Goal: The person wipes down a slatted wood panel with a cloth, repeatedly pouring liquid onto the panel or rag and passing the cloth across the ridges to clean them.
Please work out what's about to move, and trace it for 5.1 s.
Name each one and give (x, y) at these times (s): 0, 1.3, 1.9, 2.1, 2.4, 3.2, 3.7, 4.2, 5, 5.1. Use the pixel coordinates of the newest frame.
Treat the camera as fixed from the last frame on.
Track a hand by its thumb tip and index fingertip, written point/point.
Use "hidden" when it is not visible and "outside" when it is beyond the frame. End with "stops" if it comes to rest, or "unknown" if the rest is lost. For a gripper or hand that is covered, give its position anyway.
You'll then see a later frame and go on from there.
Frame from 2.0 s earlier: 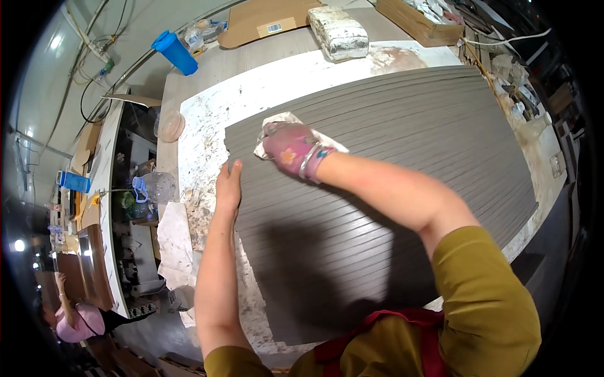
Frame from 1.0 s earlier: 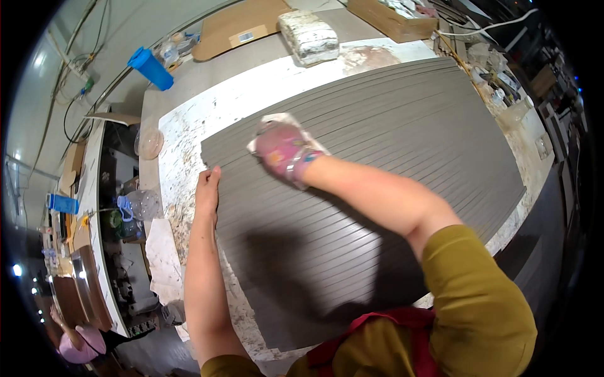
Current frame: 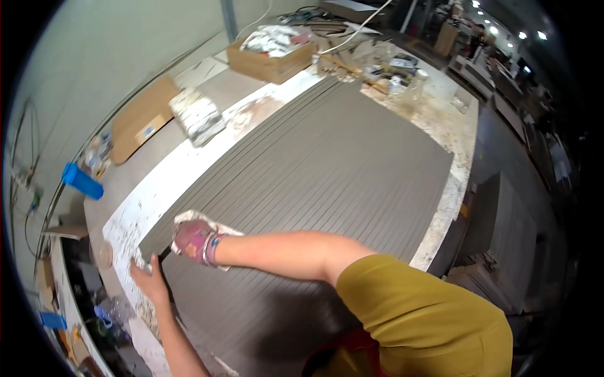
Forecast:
stained white cloth: (191, 226) (258, 171) (246, 177) (194, 212) (211, 202) (281, 157) (196, 228) (325, 114) (271, 138) (214, 195)
left hand: (156, 254)/(137, 254) (153, 252)/(144, 256) (164, 241)/(142, 229) (177, 229)/(159, 221) (179, 228)/(160, 220) (178, 228)/(159, 220) (173, 231)/(159, 222) (146, 247)/(140, 239) (146, 291)/(161, 270) (143, 293)/(156, 274)
right hand: (187, 248)/(184, 240) (257, 174)/(254, 171) (238, 185)/(237, 177) (200, 223)/(200, 220) (216, 213)/(215, 212) (278, 160)/(280, 155) (203, 237)/(196, 229) (330, 127)/(327, 114) (268, 155)/(264, 140) (227, 211)/(214, 198)

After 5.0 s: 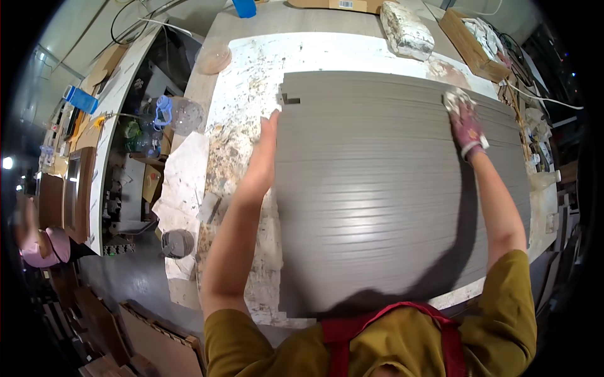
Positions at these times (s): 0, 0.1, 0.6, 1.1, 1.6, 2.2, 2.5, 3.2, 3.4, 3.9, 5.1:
stained white cloth: (458, 102) (386, 99) (476, 151) (427, 221) (393, 307) (526, 235) (544, 216) (531, 250) (537, 231) (529, 225) (517, 124)
grey slatted wood panel: (392, 179) (392, 179) (392, 179) (392, 179) (392, 179) (409, 175) (419, 175) (430, 180) (430, 180) (430, 180) (433, 175)
left hand: (263, 118)/(281, 114) (253, 119)/(269, 114) (283, 187)/(273, 168) (268, 269)/(249, 231) (283, 311)/(263, 274) (385, 295)/(396, 257) (388, 292)/(395, 252) (375, 296)/(389, 254) (387, 303)/(390, 260) (449, 87)/(441, 66) (443, 95)/(432, 82)
right hand: (447, 111)/(450, 98) (384, 119)/(381, 100) (475, 159)/(476, 145) (428, 222)/(426, 200) (364, 301)/(352, 287) (500, 232)/(503, 217) (536, 212)/(535, 202) (502, 257)/(504, 245) (530, 232)/(530, 225) (508, 251)/(512, 232) (514, 122)/(508, 123)

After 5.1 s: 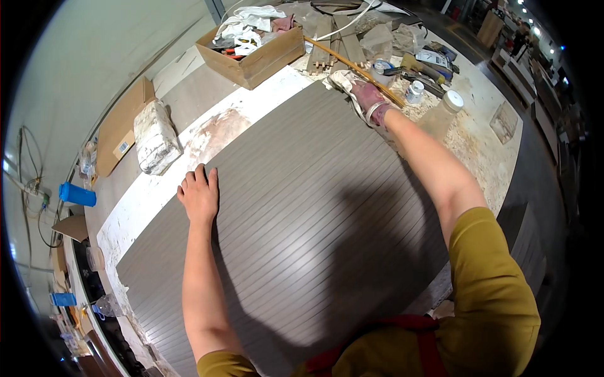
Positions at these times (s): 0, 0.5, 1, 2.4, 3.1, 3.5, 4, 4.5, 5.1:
stained white cloth: (347, 87) (313, 118) (354, 103) (437, 162) stops
grey slatted wood panel: (293, 226) (293, 231) (270, 238) (256, 263) (249, 274) (245, 275) (260, 250) (268, 242) (280, 236)
left hand: (213, 173)/(200, 166) (214, 174)/(199, 168) (225, 158)/(211, 153) (329, 351)/(306, 338) (312, 368)/(311, 357) (311, 361)/(295, 349) (172, 249)/(151, 230) (193, 211)/(175, 188) (183, 204)/(173, 187)
right hand: (349, 82)/(350, 86) (326, 126)/(320, 125) (362, 105)/(362, 100) (368, 295)/(355, 277) (374, 304)/(364, 280) (362, 300)/(350, 276) (267, 231)/(259, 203) (232, 219)/(223, 188) (220, 222)/(218, 191)

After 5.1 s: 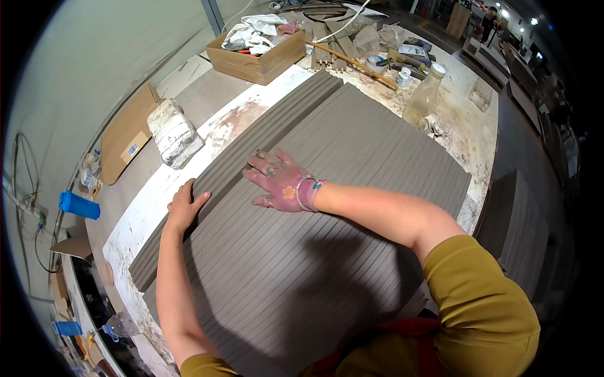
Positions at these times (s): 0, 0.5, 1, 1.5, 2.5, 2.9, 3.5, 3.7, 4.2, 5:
stained white cloth: (431, 126) (431, 126) (431, 126) (431, 126) (431, 126) (427, 126) (331, 138) (271, 175) (303, 143) (404, 115)
left hand: (208, 193)/(193, 180) (209, 193)/(191, 177) (206, 205)/(191, 173) (230, 206)/(203, 177) (247, 173)/(217, 164) (239, 170)/(216, 163) stops
right hand: (256, 199)/(250, 170) (252, 199)/(248, 172) (252, 198)/(246, 169) (290, 193)/(283, 160) (331, 186)/(326, 156) (435, 127)/(435, 111) (349, 144)/(338, 118) (277, 173)/(275, 169) (303, 144)/(302, 145) (401, 105)/(397, 102)

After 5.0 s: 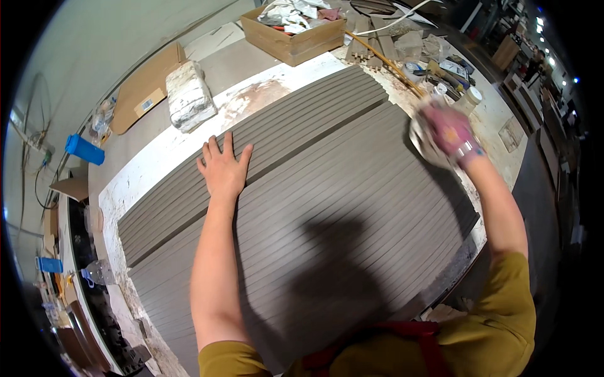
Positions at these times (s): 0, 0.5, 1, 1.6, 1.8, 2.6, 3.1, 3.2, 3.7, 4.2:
stained white cloth: (430, 134) (451, 153) (466, 170) stops
grey slatted wood panel: (300, 212) (280, 229) (277, 222) (277, 222) (277, 222) (295, 216) stops
small grey sanding block: (141, 328) (141, 328) (141, 325) (141, 322) (120, 300) (392, 182) (284, 149) (304, 141) (352, 116) (384, 118)
left hand: (249, 148)/(227, 135) (254, 150)/(229, 135) (129, 295)/(126, 291) (142, 320)/(131, 314) (127, 301)/(114, 293) (233, 150)/(215, 134) (237, 146)/(220, 133) (238, 145)/(220, 133) (239, 145)/(220, 132) (265, 163)/(240, 145)
right hand: (429, 122)/(427, 118) (410, 194)/(402, 165) (393, 209)/(386, 183) (393, 211)/(387, 187) (377, 231)/(369, 208) (410, 189)/(387, 178) (297, 161)/(287, 142) (317, 151)/(309, 135) (361, 127)/(357, 111) (387, 127)/(388, 109)

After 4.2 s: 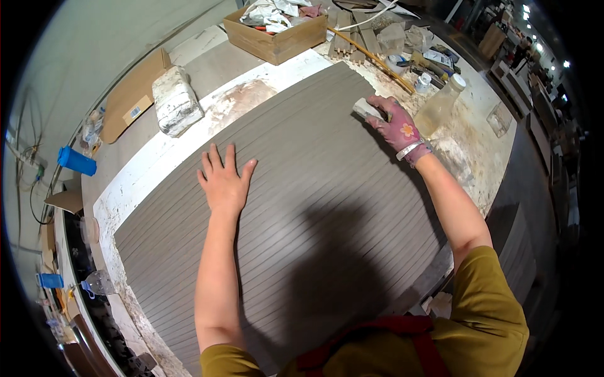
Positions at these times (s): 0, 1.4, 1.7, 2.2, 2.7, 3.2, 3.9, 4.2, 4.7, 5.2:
grey slatted wood panel: (288, 209) (288, 209) (287, 210) (287, 209) (293, 207) (263, 232) (275, 222) stops
small grey sanding block: (366, 110) (337, 108) (314, 126) (332, 110) (346, 97) (334, 113) (182, 199) (140, 229) (136, 232) (159, 213)
left hand: (252, 163)/(227, 146) (248, 157)/(221, 140) (247, 158)/(220, 142) (247, 158)/(221, 141) (252, 154)/(226, 138) (255, 154)/(227, 139) (134, 225)/(124, 220) stops
right hand: (370, 119)/(370, 101) (344, 123)/(337, 108) (328, 136)/(319, 125) (342, 121)/(333, 109) (358, 105)/(347, 93) (344, 121)/(342, 101) (215, 191)/(203, 171) (171, 215)/(155, 210) (165, 218)/(151, 211) (191, 200)/(176, 193)

